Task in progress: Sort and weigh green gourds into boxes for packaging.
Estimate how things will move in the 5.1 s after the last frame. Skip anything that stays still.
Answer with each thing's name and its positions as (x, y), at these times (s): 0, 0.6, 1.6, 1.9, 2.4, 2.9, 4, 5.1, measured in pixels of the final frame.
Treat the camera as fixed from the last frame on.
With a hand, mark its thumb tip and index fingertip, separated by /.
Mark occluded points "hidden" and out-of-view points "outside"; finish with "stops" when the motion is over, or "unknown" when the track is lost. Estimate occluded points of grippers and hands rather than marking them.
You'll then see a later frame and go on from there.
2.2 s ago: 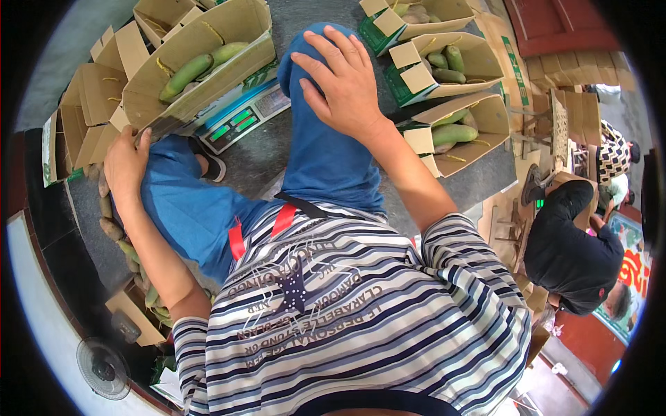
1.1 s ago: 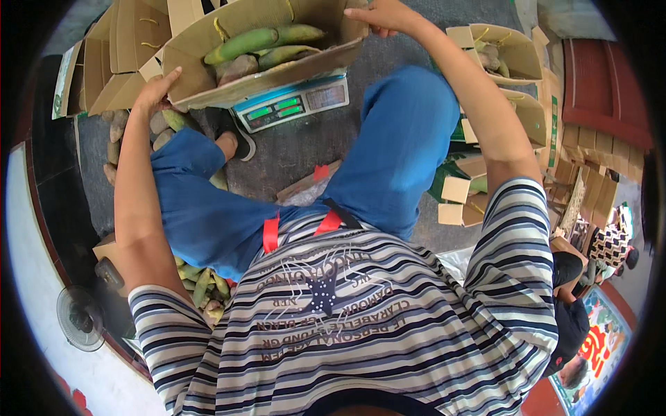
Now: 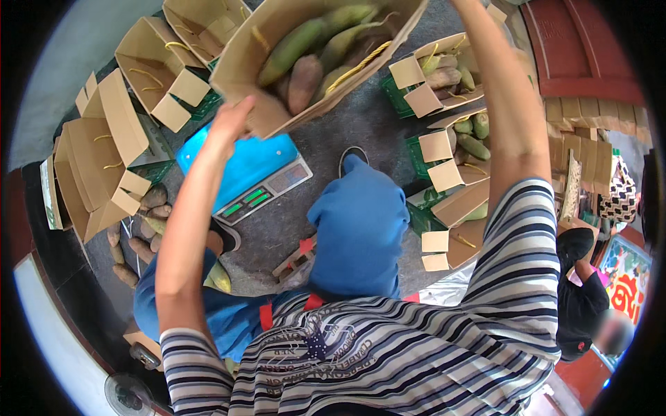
green cardboard box with yellow handles: (317, 57) (381, 37) (403, 30) (398, 28) (389, 21) stops
green cardboard box with yellow handles: (206, 26) (206, 26) (206, 26) (206, 26) (219, 46) (238, 39) (178, 223) (174, 201)
left hand: (251, 94)/(258, 107) (281, 168)/(276, 167) (217, 227)/(212, 216) (215, 229)/(208, 218) (221, 234)/(213, 217) (217, 237)/(206, 224) (155, 237)/(144, 226) (235, 266)/(225, 269)
right hand: outside (369, 22)/(371, 22) (369, 17)/(380, 24) (348, 30)/(362, 36) (238, 51)/(236, 49) (242, 38)/(244, 28) (240, 159)/(234, 148) (248, 174)/(240, 170)

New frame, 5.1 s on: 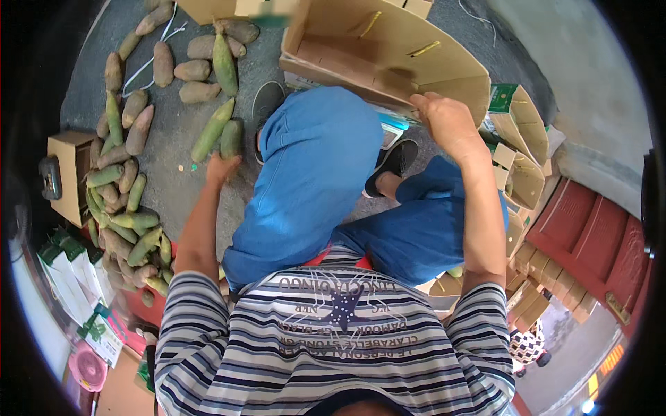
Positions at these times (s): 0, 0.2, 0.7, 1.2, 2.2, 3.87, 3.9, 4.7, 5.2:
green cardboard box with yellow handles: (385, 60) (392, 62) (398, 62) (384, 64) (408, 81) (383, 61) (382, 58) (385, 61) (391, 58)
yellow-green gourd: (231, 139) (235, 124) (405, 48) (368, 70) stops
pointed green gourd: (225, 64) (225, 64) (225, 64) (225, 64) (225, 64) (224, 63) (223, 63) (242, 76) (298, 1)
left hand: (236, 160)/(219, 155) (237, 140)/(233, 141) (380, 65)/(385, 26) (235, 31)/(230, 21) (231, 105)/(228, 104) (226, 77)/(207, 68) (225, 75)/(204, 65) (251, 86)/(243, 87) (309, 26)/outside
right hand: (425, 114)/(417, 104) (421, 112)/(415, 101) (423, 108)/(410, 100) (422, 110)/(413, 105) (402, 105)/(399, 103) (422, 120)/(418, 112) (421, 120)/(417, 111) (423, 127)/(420, 122) (413, 118)/(408, 109)

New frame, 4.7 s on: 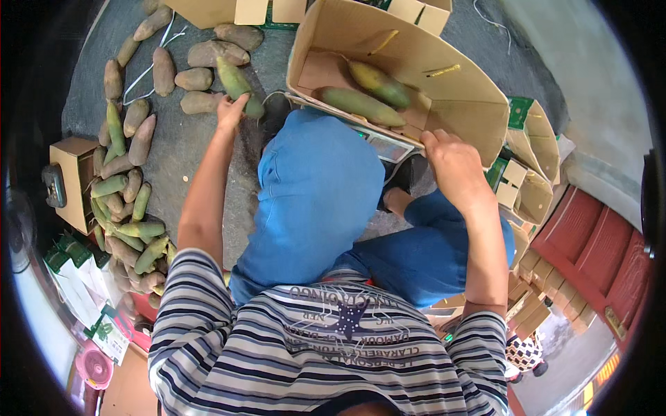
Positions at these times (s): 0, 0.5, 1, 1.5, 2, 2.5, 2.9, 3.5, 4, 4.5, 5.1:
green cardboard box with yellow handles: (395, 81) (397, 73) (392, 81) (389, 78) (393, 80) (427, 95) (390, 80) stops
pointed green gourd: (238, 85) (290, 14) hidden hidden hidden hidden hidden (439, 116) stops
short brown gourd: (200, 103) (200, 103) (184, 106) (200, 124) (225, 138) (395, 29) (422, 93) stops
short brown gourd: (194, 79) (194, 79) (194, 79) (194, 79) (194, 79) (194, 79) (194, 79) (185, 84) (186, 93) (192, 99) (346, 67)
left hand: (249, 96)/(241, 97) (308, 51)/outside (216, 105)/(207, 90) (197, 136)/(185, 123) (236, 160)/(219, 154) (371, 94)/(344, 1) (238, 71)/(228, 57) (215, 104)/(204, 84) (201, 100)/(182, 115) (193, 98)/(198, 108) (240, 56)/(232, 41)
right hand: (433, 151)/(430, 145) (423, 140)/(417, 129) (426, 144)/(424, 135) (430, 145)/(427, 133) (432, 141)/(428, 133) (434, 144)/(424, 131) (431, 147)/(427, 135) (435, 151)/(430, 141) (435, 151)/(430, 140) (436, 152)/(428, 140) (434, 155)/(426, 145)

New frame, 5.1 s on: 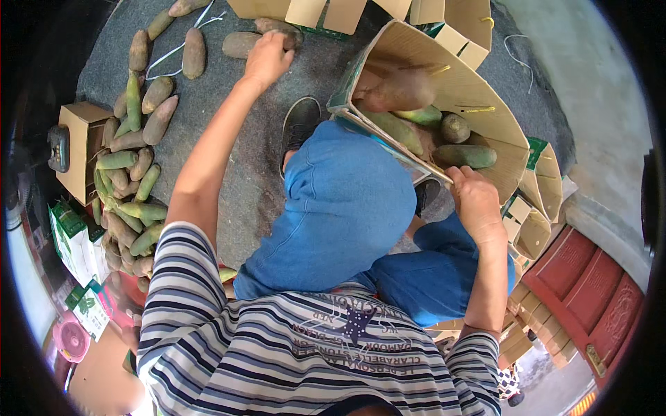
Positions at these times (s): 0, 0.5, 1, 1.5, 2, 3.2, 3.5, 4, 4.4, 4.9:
short brown gourd: (398, 92) (363, 96) stops
large brown gourd: (246, 45) (253, 53) (249, 66) (240, 99) (234, 123) (413, 95) stops
brown-green gourd: (281, 30) (281, 30) (281, 30) (281, 30) (281, 30) (281, 30) (281, 30) (276, 32) (248, 52) (231, 70)
left hand: (289, 54)/(283, 37) (263, 88)/(266, 65) (251, 89)/(253, 74) (239, 105)/(241, 86) (246, 137)/(229, 124) (280, 87)/(275, 69) (279, 77)/(283, 54) (291, 65)/(294, 46) (269, 72)/(253, 61) (233, 73)/(233, 77)
right hand: (457, 188)/(452, 178) (456, 188)/(452, 176) (457, 187)/(452, 175) (456, 188)/(452, 174) (447, 181)/(440, 167) (450, 175)/(449, 169) (452, 182)/(451, 174) (457, 192)/(453, 182) stops

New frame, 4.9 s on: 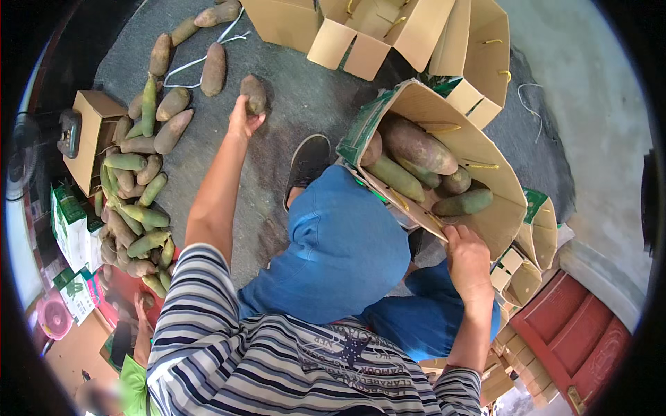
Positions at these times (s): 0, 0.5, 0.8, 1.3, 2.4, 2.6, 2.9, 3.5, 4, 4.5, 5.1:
brown-green gourd: (253, 95) (261, 35) (261, 35) (261, 35) (261, 35) (261, 35) (261, 35) (261, 35) hidden hidden hidden
left hand: (255, 96)/(254, 100) (224, 68)/(226, 76) (263, 169)/(258, 168) (267, 226)/(262, 218) unknown
right hand: (453, 247)/(449, 234) (451, 243)/(447, 232) (453, 244)/(452, 236) (456, 239)/(463, 223) (477, 241)/(486, 228) (481, 238)/(490, 228) (500, 240)/(504, 231) (485, 245)/(492, 238) (458, 233)/(466, 225) (451, 228)/(450, 217) (460, 217)/(468, 209)

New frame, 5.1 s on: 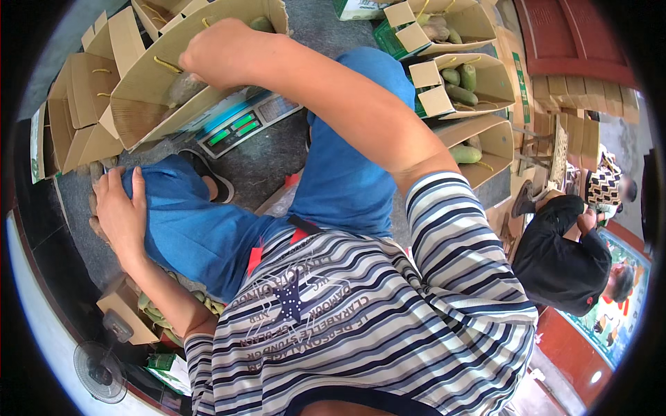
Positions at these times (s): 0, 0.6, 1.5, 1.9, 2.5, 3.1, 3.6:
green cardboard box with yellow handles: (369, 8) (369, 8) outside outside outside outside outside
left hand: (133, 169)/(118, 171) (148, 158)/(132, 159) (147, 160)/(132, 160) (149, 145)/(136, 144) (153, 144)/(140, 136) (146, 157)/(134, 151) (122, 117)/(109, 129)
right hand: (197, 78)/(204, 66) (196, 63)/(205, 50) outside (330, 4)/outside outside/(384, 7) (341, 10)/(335, 18) outside/(300, 6)

